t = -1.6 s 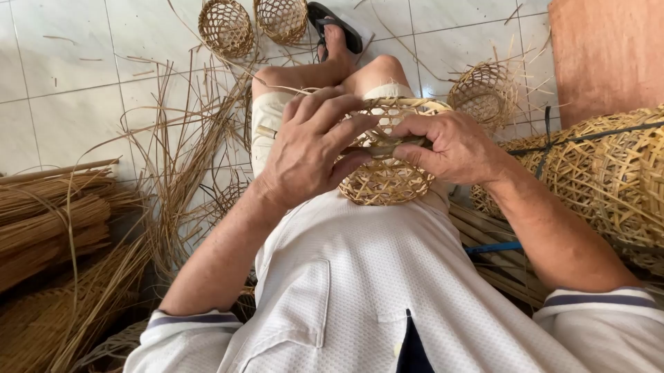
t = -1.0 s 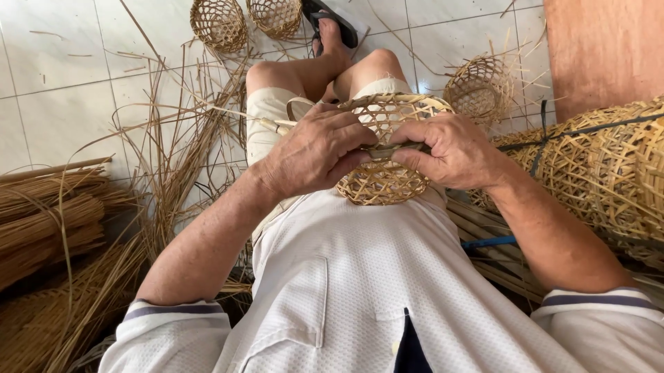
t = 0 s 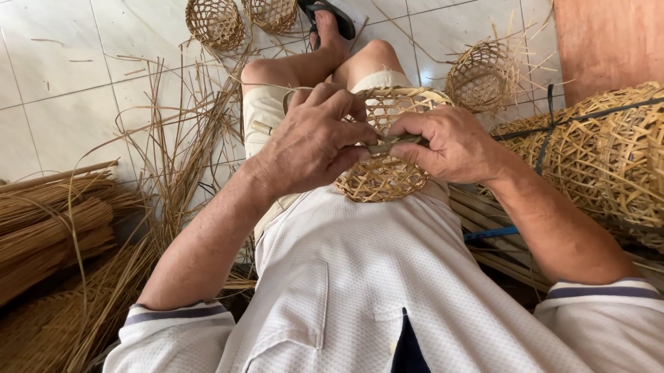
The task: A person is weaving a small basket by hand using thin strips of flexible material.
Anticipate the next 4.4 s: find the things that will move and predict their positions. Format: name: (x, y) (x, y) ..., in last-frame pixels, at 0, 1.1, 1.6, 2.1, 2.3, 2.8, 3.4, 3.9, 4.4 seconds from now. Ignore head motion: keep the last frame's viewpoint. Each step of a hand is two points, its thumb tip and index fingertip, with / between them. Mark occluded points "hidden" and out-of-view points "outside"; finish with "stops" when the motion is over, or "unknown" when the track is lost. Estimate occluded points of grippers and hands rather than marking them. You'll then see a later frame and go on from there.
long thin weaving strip: (244, 86) (231, 116) (232, 114) (229, 100) (218, 109) (201, 112) (200, 122) (215, 79) (273, 49)
left hand: (373, 155)/(374, 143) (371, 158)/(362, 146) (368, 159)/(360, 144) (366, 153)/(360, 140) (367, 149)/(358, 132) (353, 134)/(352, 125) (356, 147)/(355, 146) (392, 134)/(377, 124) (401, 149)/(390, 139)
right hand: (393, 143)/(392, 144) (390, 146)/(392, 148) (386, 147)/(391, 148) (394, 150)/(385, 139) (394, 139)/(382, 129) (393, 144)/(384, 138) (383, 147)/(388, 138) (457, 79)/(419, 85) (495, 55)/(432, 104)

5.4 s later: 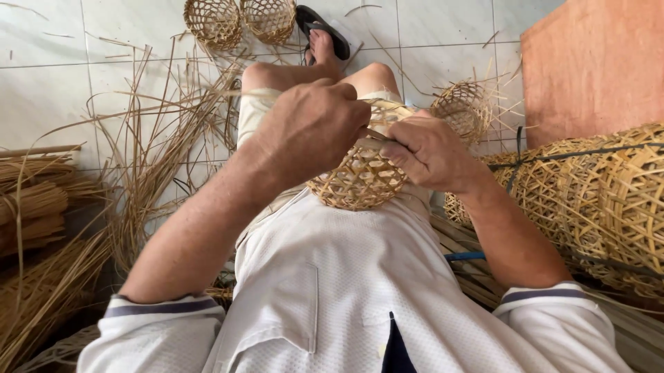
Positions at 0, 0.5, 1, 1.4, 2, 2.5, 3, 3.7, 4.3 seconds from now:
small open-weave basket: (365, 155) (371, 142) (365, 146) (376, 149) (383, 146) (382, 146) (384, 146) (378, 139) (375, 134)
long thin weaving strip: (233, 93) (230, 145) (138, 113) (234, 242) (254, 274) (284, 310) (287, 313) (272, 246) (231, 152)
left hand: (363, 130)/(347, 131) (218, 150)/(217, 145) (124, 117)/(126, 109) (222, 221)/(225, 213) (329, 107)/(323, 89) (317, 95)/(342, 91) (337, 120)/(346, 131) (326, 182)/(341, 137) (400, 207)/(383, 194)
right hand: (380, 152)/(398, 153) (389, 140)/(407, 141) (359, 160)/(377, 158) (381, 183)/(394, 175) (388, 197)/(402, 189) (402, 218)/(412, 210) (405, 225)/(413, 214) (386, 179)/(401, 179) (366, 163)/(395, 169)

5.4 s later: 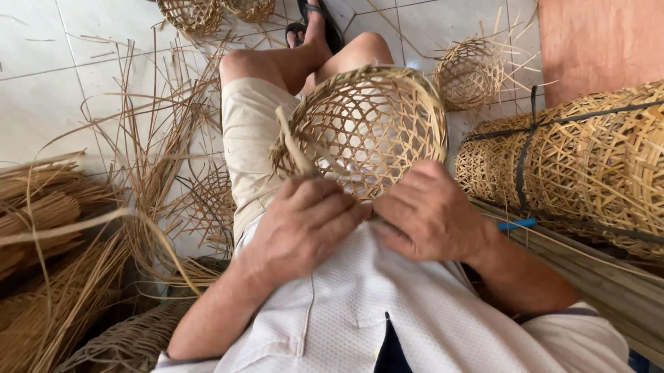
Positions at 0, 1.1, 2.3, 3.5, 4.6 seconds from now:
small open-weave basket: (363, 137) (321, 137) (325, 150) (324, 149) (332, 158)
long thin weaving strip: (140, 218) (99, 237) (122, 125) (68, 103) outside
left hand: (354, 225)/(365, 202) (311, 218)/(314, 207) (293, 128)/(293, 114) (295, 135)/(289, 122) (314, 118)/(299, 113)
right hand: (369, 227)/(383, 215) (333, 206)/(353, 218) (333, 112)/(315, 117) (337, 131)/(331, 128) (336, 114)/(363, 124)

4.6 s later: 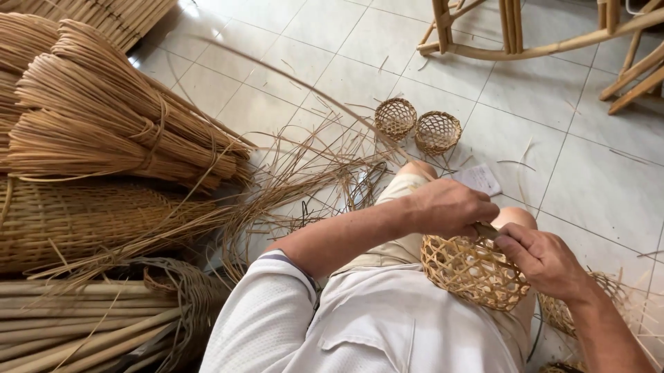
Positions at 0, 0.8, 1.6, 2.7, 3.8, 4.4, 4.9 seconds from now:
small open-weave basket: (475, 265) (486, 262) (492, 262) (495, 266) (500, 262) (500, 263) (505, 266)
long thin weaving strip: (316, 93) (366, 142) (375, 132) (431, 121) (417, 156) (410, 151) (417, 175)
left hand: (487, 231)/(479, 221) (479, 242)/(484, 227) (481, 244)/(485, 232) (493, 247)/(493, 243) (484, 237)/(484, 233) (475, 250)/(467, 249) (482, 245)/(487, 240)
right hand: (499, 240)/(512, 261) (523, 249)/(504, 259) (514, 252)/(499, 258) (526, 255)/(505, 260) (521, 256)/(509, 256) (517, 268)/(505, 267) (552, 267)/(524, 241)

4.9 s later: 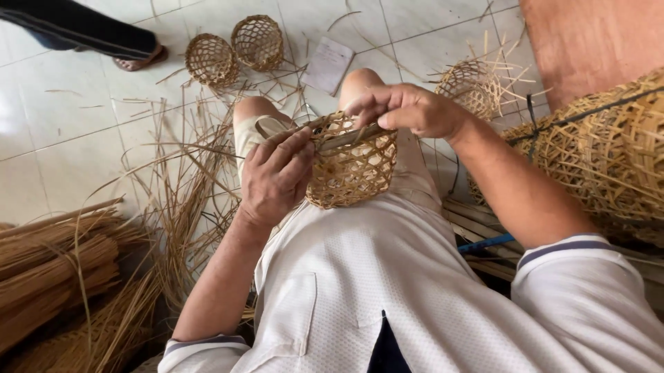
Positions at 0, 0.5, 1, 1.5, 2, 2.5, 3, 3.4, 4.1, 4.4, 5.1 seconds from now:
small open-weave basket: (348, 159) (348, 158) (340, 155) (345, 161) (358, 147) (357, 149) (357, 151) (358, 148) (357, 155) stops
long thin weaving strip: (192, 150) (195, 140) (105, 267) (270, 232) (289, 262) (281, 303) (280, 301) (276, 295) (263, 284) (269, 297) (273, 306)
left hand: (313, 158)/(315, 149) (332, 165)/(337, 158) (297, 175)/(310, 154) (257, 210)/(253, 191) (334, 192)/(340, 177) (336, 189)/(344, 171) (348, 182)/(345, 173) (348, 169)/(342, 155) (332, 155)/(333, 132) (283, 123)/(288, 126) (260, 151)/(263, 157)
right hand: (381, 126)/(347, 120) (355, 142)/(341, 131) (358, 144)/(348, 139) (367, 158)/(357, 154) (380, 199)/(368, 174) (381, 192)/(370, 171) (378, 193)/(368, 171) (383, 172)/(367, 160) (380, 155)/(363, 153) (383, 164)/(371, 168) (383, 174)/(370, 169)

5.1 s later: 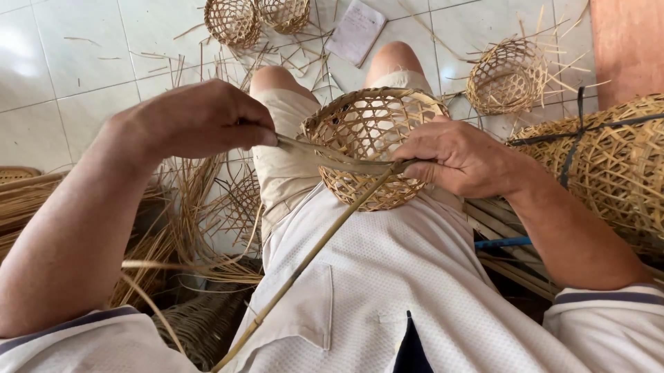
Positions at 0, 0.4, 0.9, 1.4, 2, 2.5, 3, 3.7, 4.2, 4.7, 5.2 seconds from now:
small open-weave basket: (373, 148) (371, 146) (383, 149) (377, 147) (383, 143) (388, 142) (384, 141) (378, 143) (371, 144) stops
long thin weaving strip: (275, 300) (291, 320) (282, 301) (289, 308) (279, 294) (276, 296) (270, 290) (262, 285) (254, 270) (257, 257) (282, 277)
left hand: (272, 137)/(276, 142) (296, 269)/(282, 276) (342, 182)/(323, 177) (301, 172)/(281, 165) (328, 119)/(336, 105) (369, 206)/(375, 165) (364, 185)/(373, 156) (363, 174)/(363, 159) (347, 153)/(363, 139) (354, 156)/(364, 133) (385, 157)/(387, 145)
right hand: (405, 173)/(391, 164) (412, 186)/(392, 174) (410, 174)/(394, 173) (411, 178)/(393, 177) (404, 196)/(387, 177) (407, 194)/(389, 180) (404, 187)/(387, 166) (399, 177)/(381, 164) (389, 145)/(370, 145) (383, 132)/(361, 131) (377, 136)/(367, 140)

